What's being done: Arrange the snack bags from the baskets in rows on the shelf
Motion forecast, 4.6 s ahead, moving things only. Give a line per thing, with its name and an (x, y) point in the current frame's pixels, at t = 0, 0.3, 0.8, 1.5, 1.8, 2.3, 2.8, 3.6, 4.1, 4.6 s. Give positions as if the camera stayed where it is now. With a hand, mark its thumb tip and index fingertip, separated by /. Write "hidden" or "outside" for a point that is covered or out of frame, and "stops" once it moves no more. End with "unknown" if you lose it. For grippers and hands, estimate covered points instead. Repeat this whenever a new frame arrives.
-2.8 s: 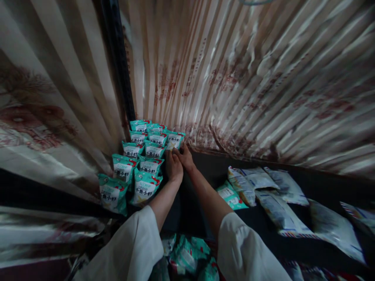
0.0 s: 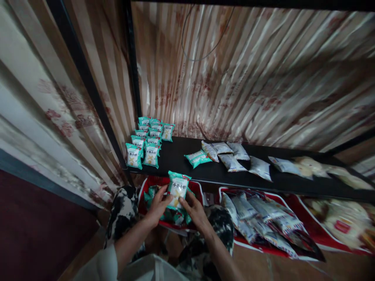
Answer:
teal and white snack bag: (178, 190) (178, 183) (178, 150) (172, 135) (169, 135) stops
teal and white snack bag: hidden hidden hidden hidden hidden hidden hidden (159, 207) (168, 206) (175, 195)
left hand: (174, 195)/(170, 186) (174, 189)/(171, 180) (172, 162)/(169, 155) (170, 146)/(168, 143) (169, 146)/(167, 142) (169, 145)/(167, 143) (169, 164)/(173, 161) (155, 208)/(156, 202) (158, 201)/(159, 194) (164, 191)/(164, 190)
right hand: (180, 198)/(178, 189) (179, 192)/(179, 184) (178, 156)/(180, 152) (171, 141)/(173, 138) (169, 141)/(172, 136) (169, 142)/(174, 136) (174, 163)/(173, 158) unknown

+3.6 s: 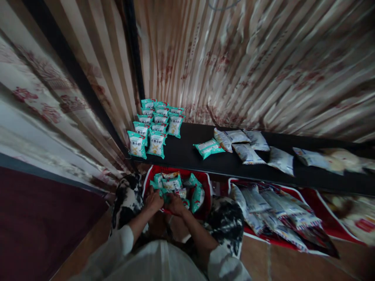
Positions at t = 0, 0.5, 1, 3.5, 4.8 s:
teal and white snack bag: (165, 197) (174, 196) (181, 187) (175, 134) (174, 132)
left hand: (161, 198)/(162, 192) (164, 193)/(165, 185) (171, 184)/(171, 182) (177, 144)/(174, 138) (160, 191)/(157, 189)

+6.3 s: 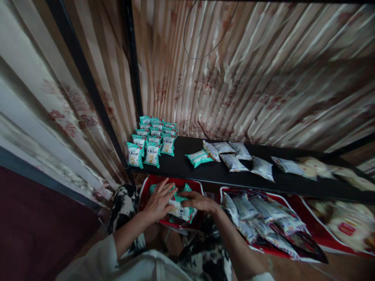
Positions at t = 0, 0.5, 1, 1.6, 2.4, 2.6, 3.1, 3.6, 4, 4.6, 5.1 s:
teal and white snack bag: (180, 208) (170, 185) (171, 163) (169, 148) stops
left hand: (172, 206)/(178, 189) (169, 192)/(165, 180) (171, 172)/(165, 163) (169, 166)/(167, 157) (169, 166)/(168, 159) (169, 166)/(167, 159) (168, 172)/(171, 167) (166, 204)/(169, 200) (164, 202)/(168, 200) (163, 201)/(162, 188) (164, 193)/(161, 185)
right hand: (183, 205)/(176, 197) (181, 181)/(181, 172) (174, 170)/(174, 165) (171, 155)/(172, 150) (170, 154)/(170, 150) (170, 154)/(171, 150) (176, 165)/(176, 161) (177, 192)/(176, 187) (174, 191)/(172, 189) (170, 189)/(166, 188) (177, 184)/(181, 176)

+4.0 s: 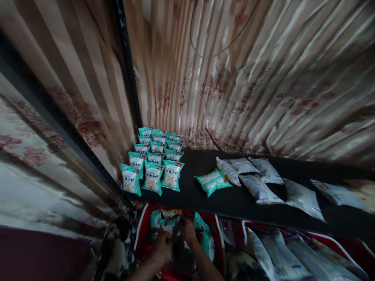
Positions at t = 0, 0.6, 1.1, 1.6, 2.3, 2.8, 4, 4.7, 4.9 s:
teal and white snack bag: (171, 225) (170, 232) (172, 226) (177, 211) (174, 182) (172, 182) stops
left hand: (167, 244)/(172, 239) (165, 243)/(164, 222) (166, 238)/(163, 221) (170, 226)/(167, 211) (152, 205)/(154, 195) (156, 205)/(158, 194) (155, 193)/(156, 181) (167, 204)/(173, 193) (168, 202)/(173, 191)
right hand: (180, 223)/(177, 219) (174, 229)/(169, 227) (185, 230)/(189, 213) unknown

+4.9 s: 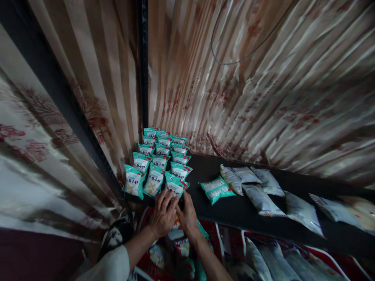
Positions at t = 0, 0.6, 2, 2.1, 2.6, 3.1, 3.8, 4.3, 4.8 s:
teal and white snack bag: hidden hidden hidden hidden hidden hidden (198, 263) (203, 267) (206, 273)
left hand: (172, 208)/(178, 197) (171, 204)/(179, 195) (173, 202)/(180, 191) (173, 203)/(180, 192) (172, 210)/(179, 197) (171, 245)/(179, 237) (182, 271)/(191, 265) (199, 280)/(197, 251) (191, 266)/(190, 247)
right hand: (175, 201)/(180, 190) (184, 188)/(187, 179) (193, 159)/(186, 156) (196, 164)/(188, 161) (190, 197)/(189, 191) (188, 242)/(182, 233) (202, 254)/(199, 242) (208, 250)/(209, 240) (223, 270)/(219, 251)

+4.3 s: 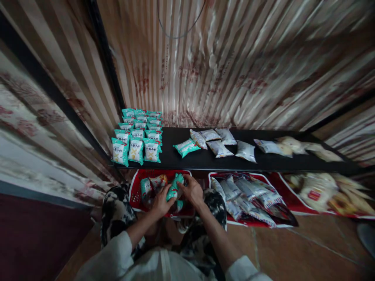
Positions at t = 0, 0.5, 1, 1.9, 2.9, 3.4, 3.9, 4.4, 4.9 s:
teal and white snack bag: (175, 190) (174, 188) (184, 180) (179, 123) (168, 122) stops
teal and white snack bag: hidden hidden hidden hidden hidden hidden hidden (167, 203) (172, 192)
left hand: (174, 198)/(173, 185) (167, 190)/(166, 182) (175, 187)/(176, 178) (178, 133)/(174, 127) (168, 129)/(166, 127) (171, 131)/(170, 128) (175, 162)/(175, 156) (161, 198)/(165, 196) (157, 184)/(160, 182)
right hand: (179, 182)/(181, 177) (185, 185)/(186, 180) (188, 185)/(183, 182) (179, 127)/(180, 129) (168, 126)/(171, 124) (171, 127)/(173, 124) (176, 152)/(171, 149) unknown

